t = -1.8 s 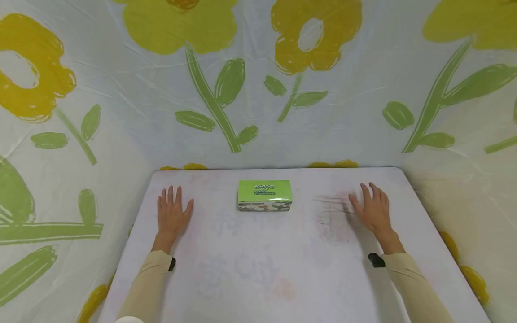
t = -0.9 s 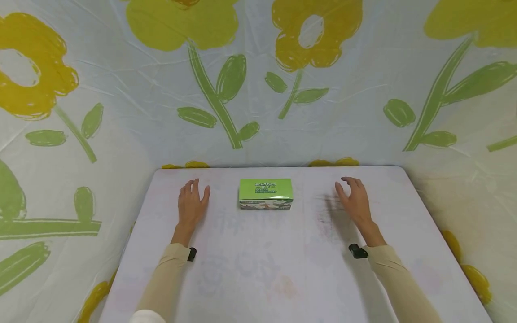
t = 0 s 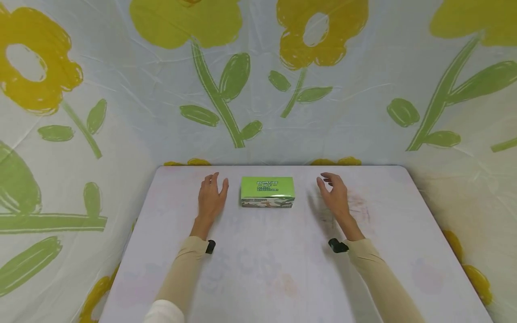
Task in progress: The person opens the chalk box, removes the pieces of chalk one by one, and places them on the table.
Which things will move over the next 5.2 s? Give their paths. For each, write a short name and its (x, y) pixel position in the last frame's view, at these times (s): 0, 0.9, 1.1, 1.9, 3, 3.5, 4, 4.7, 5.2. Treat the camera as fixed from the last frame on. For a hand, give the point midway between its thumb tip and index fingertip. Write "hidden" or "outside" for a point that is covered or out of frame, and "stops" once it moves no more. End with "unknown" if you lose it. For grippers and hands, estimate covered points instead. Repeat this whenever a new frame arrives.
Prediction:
green cardboard chalk box: (267, 192) (267, 192) (267, 192) (268, 193) (269, 201) (268, 203) stops
left hand: (231, 177) (245, 178) (247, 180) (251, 186) (251, 195) (255, 202) stops
right hand: (329, 177) (309, 175) (303, 176) (299, 179) (300, 186) (298, 189) (280, 200) (277, 203) (277, 202)

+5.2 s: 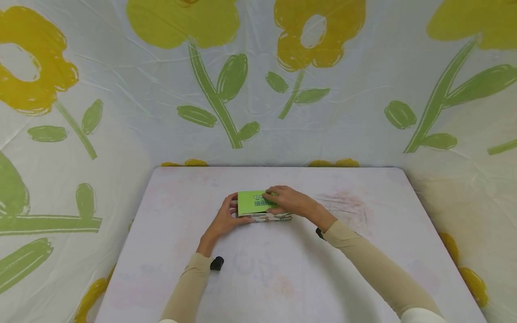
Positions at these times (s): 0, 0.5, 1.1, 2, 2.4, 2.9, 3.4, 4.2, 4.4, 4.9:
right hand: (274, 204) (274, 199) (280, 191) (298, 190) (298, 184) (296, 179) (295, 181) (296, 182) (297, 183) (298, 193)

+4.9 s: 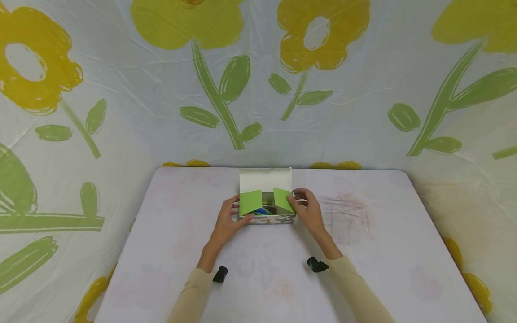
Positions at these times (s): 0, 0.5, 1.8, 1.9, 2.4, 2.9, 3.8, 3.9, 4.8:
left hand: (255, 206) (256, 209) (244, 215) (245, 215) (247, 216) (255, 218) (259, 215) stops
right hand: (300, 194) (297, 206) (308, 212) (307, 213) (305, 214) (307, 214) (289, 207) (286, 204) (269, 207)

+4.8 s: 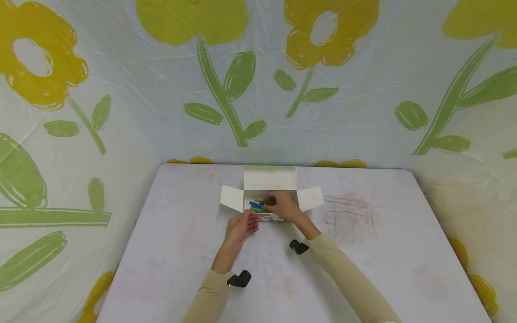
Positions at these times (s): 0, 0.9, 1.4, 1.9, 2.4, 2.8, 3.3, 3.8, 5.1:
blue chalk stick: (258, 205) (261, 206) (267, 205) (278, 194) (299, 182) (319, 176) (337, 184) (339, 196) (337, 204)
right hand: (272, 206) (274, 206) (281, 205) (290, 200) (309, 189) (329, 183) (345, 190) (348, 201) (344, 184)

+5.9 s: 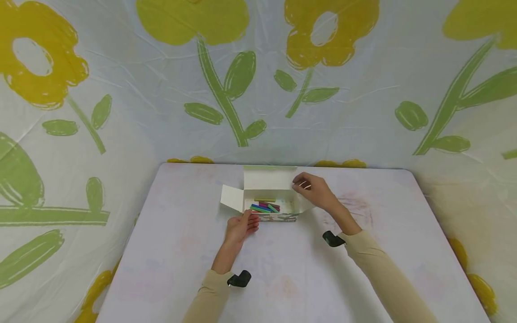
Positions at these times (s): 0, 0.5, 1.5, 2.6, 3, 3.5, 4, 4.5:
mint green chalk stick: (266, 209) (266, 209) (266, 209) (288, 197) (302, 187) (324, 182) (337, 191) (344, 202)
right hand: (302, 185) (286, 197) (279, 207) (294, 189) (311, 181) (335, 175) (348, 184) (354, 194)

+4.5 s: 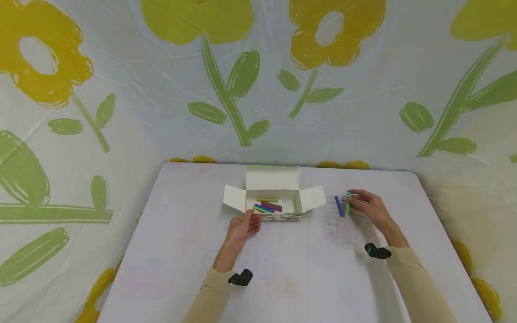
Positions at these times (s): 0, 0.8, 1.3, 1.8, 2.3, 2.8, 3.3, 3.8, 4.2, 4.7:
right hand: (357, 195) (356, 196) (345, 185) (330, 178) (304, 187) (286, 199) (280, 205) stops

